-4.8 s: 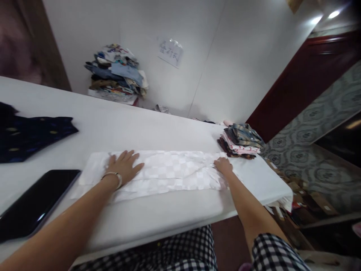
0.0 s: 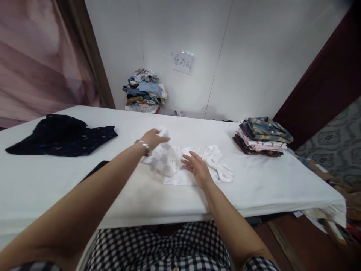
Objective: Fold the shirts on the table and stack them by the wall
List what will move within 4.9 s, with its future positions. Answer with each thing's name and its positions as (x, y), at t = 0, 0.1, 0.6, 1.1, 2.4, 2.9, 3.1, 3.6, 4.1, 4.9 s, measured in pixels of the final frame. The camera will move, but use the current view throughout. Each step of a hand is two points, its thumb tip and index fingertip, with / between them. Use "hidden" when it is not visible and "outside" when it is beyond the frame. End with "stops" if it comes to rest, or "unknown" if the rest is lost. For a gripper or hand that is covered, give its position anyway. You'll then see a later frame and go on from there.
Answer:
white checked shirt: (183, 163) (191, 161) (192, 163) (191, 162) (181, 164) (175, 162) (166, 165) (166, 165) (185, 168) (184, 166)
left hand: (170, 140)/(161, 134) (188, 138)/(180, 132) (176, 153)/(169, 152) unknown
right hand: (192, 155)/(189, 151) (200, 154)/(195, 151) (205, 159)/(201, 157) (205, 167)/(210, 158) (191, 164)/(199, 151) (142, 167)/(152, 145) (152, 173)/(153, 155) (159, 181)/(157, 169) (189, 156)/(189, 149) (189, 174)/(185, 167)

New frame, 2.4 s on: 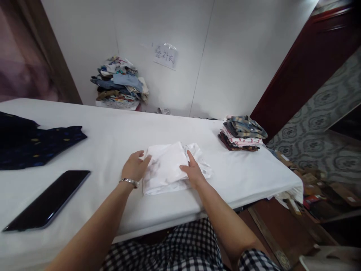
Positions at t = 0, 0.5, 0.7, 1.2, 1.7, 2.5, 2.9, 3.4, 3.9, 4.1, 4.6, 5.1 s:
white checked shirt: (169, 167) (163, 165) (152, 169) (152, 170) (174, 171) (172, 169) (172, 169) (174, 169) (181, 124) (173, 145) (164, 173) (165, 172)
left hand: (151, 156)/(145, 152) (125, 148)/(128, 156) (112, 156)/(113, 164) (100, 164)/(99, 163) (169, 144)/(161, 141) (164, 156)/(160, 149) (167, 153)/(164, 144) (180, 155)/(178, 144) unknown
right hand: (180, 167)/(187, 152) (123, 177)/(135, 149) (136, 182)/(136, 160) (144, 189)/(141, 175) (178, 158)/(178, 150) (178, 177)/(174, 169) (187, 186)/(188, 180) (180, 176)/(184, 180) (199, 140)/(198, 141) (195, 165)/(192, 169) (199, 176)/(195, 167) (186, 165)/(186, 160)

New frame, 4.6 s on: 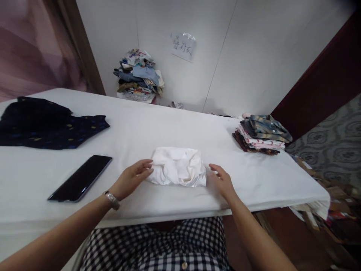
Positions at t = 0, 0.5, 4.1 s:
white checked shirt: (177, 166) (177, 166) (279, 117)
left hand: (153, 169)/(154, 162) (160, 158)/(160, 153) unknown
right hand: (211, 173)/(207, 165) (199, 162)/(198, 156) (191, 161)/(187, 159)

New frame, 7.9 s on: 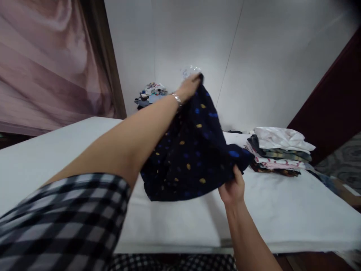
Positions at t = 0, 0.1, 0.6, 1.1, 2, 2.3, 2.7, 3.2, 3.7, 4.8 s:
navy shirt with colored dots: (191, 154) (199, 155) (190, 166) (192, 162) (194, 160) (190, 174) (195, 171) (193, 175) (193, 177) (187, 117)
right hand: (232, 166)/(227, 160) (236, 166)/(230, 162) (228, 179)/(227, 178) (228, 178)/(228, 179) (244, 177)/(240, 176) (228, 188)/(225, 183) (218, 205)/(211, 195) (219, 205)/(216, 196) (227, 201)/(222, 195) (263, 110)/(256, 107)

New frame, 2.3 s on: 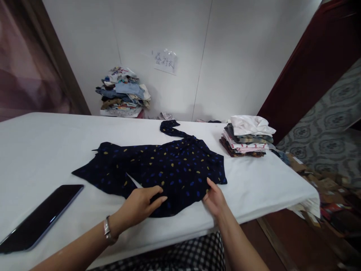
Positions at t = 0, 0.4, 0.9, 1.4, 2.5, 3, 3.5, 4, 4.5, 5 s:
navy shirt with colored dots: (166, 172) (170, 169) (171, 172) (172, 174) (160, 110) (161, 140) (164, 171) (159, 174) (163, 154) (163, 153)
left hand: (164, 199)/(161, 198) (179, 174)/(181, 175) (168, 184)/(171, 177) (154, 180)/(156, 175) unknown
right hand: (207, 178)/(204, 173) (197, 196)/(191, 188) (198, 196)/(196, 188) (204, 192)/(201, 186) (234, 100)/(228, 97) (237, 152)/(233, 144) (241, 184)/(232, 175) (244, 189)/(237, 173) (217, 146)/(220, 141) (233, 179)/(232, 167)

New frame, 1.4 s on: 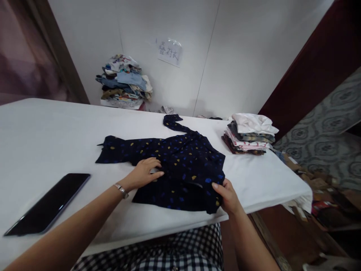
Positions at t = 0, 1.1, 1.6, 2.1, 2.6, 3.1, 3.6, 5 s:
navy shirt with colored dots: (178, 167) (168, 103) (170, 133) (169, 164) (165, 166) (167, 147) (168, 147) (167, 152)
right hand: (211, 185)/(207, 180) (244, 97)/(238, 94) (243, 148)/(239, 140) (244, 180)/(235, 171) (246, 184)/(239, 169) (221, 142)/(223, 138) (234, 175)/(233, 163) (246, 162)/(245, 161)

